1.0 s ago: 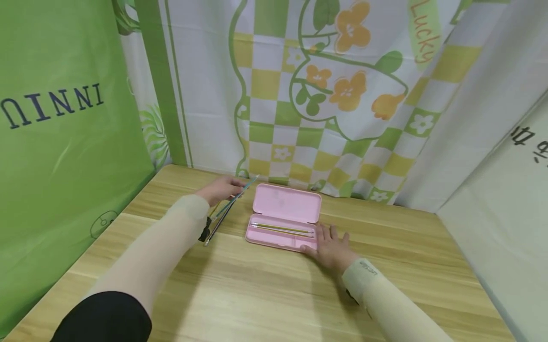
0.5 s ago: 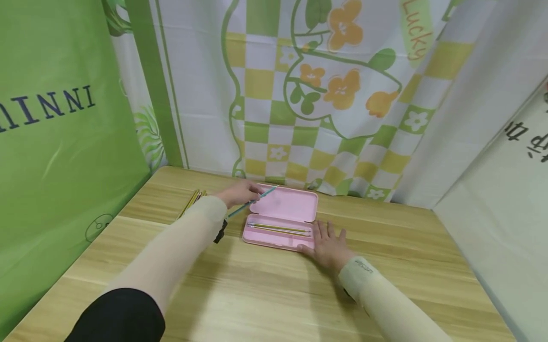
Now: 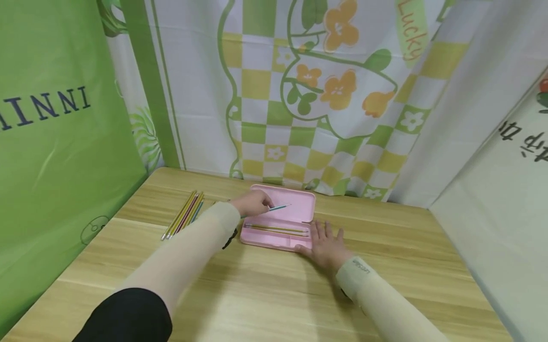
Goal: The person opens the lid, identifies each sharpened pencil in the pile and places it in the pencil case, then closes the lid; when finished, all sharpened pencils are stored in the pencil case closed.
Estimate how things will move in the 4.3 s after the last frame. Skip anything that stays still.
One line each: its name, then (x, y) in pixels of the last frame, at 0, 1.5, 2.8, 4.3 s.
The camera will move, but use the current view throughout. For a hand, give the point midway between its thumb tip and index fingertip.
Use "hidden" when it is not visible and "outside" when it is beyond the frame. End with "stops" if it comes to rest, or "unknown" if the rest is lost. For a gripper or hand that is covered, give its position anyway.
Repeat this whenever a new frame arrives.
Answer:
blue pencil: (266, 211) (279, 223) stops
left hand: (274, 208) (289, 214) (214, 194) (202, 215)

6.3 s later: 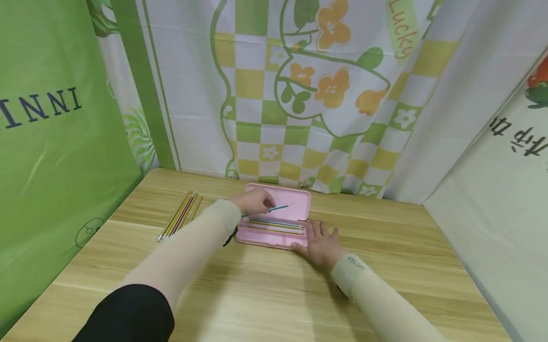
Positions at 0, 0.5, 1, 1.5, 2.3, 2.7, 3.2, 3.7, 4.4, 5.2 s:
blue pencil: (268, 210) (280, 220) (285, 223) (282, 225) (274, 226) stops
left hand: (275, 209) (283, 217) (287, 222) (283, 220) (236, 198) (208, 192) (191, 205) (191, 213) stops

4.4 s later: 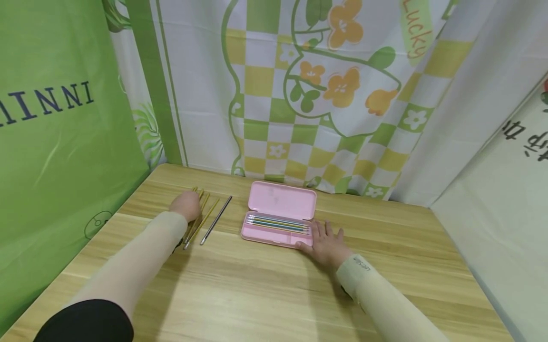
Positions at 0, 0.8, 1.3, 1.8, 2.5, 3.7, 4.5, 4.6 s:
red pencil: hidden (191, 209) (197, 206) (211, 203) (231, 198) (273, 209) (286, 226) (286, 227)

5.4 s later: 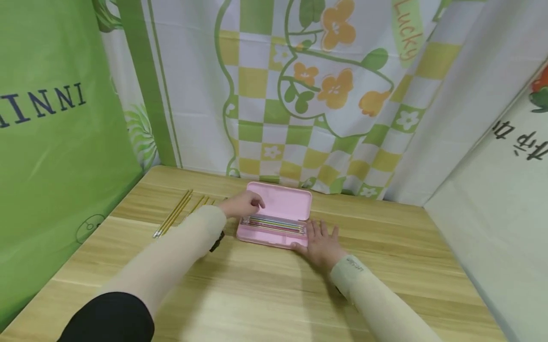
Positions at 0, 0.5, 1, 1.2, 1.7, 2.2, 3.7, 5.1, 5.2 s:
yellow pencil: (172, 213) (172, 213) (172, 213) (172, 213) (176, 208) (179, 205) (242, 201) (284, 225) (284, 226)
left hand: (264, 208) (225, 190) (193, 193) (187, 201) (183, 210) (185, 210) (254, 197) (287, 224) (287, 224)

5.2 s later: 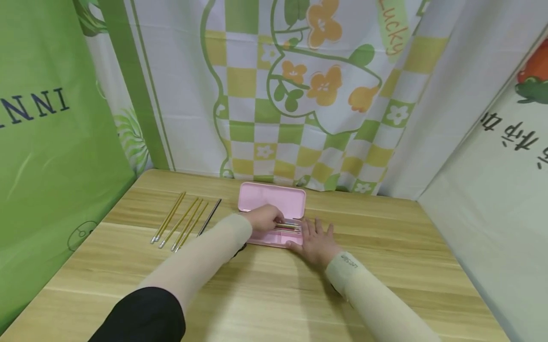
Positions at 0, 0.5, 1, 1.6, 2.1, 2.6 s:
pink pencil case: (271, 217) (271, 217) (271, 217) (269, 216) (267, 225) (262, 224)
left hand: (282, 223) (271, 194) (248, 180) (252, 182) (246, 208) (242, 218)

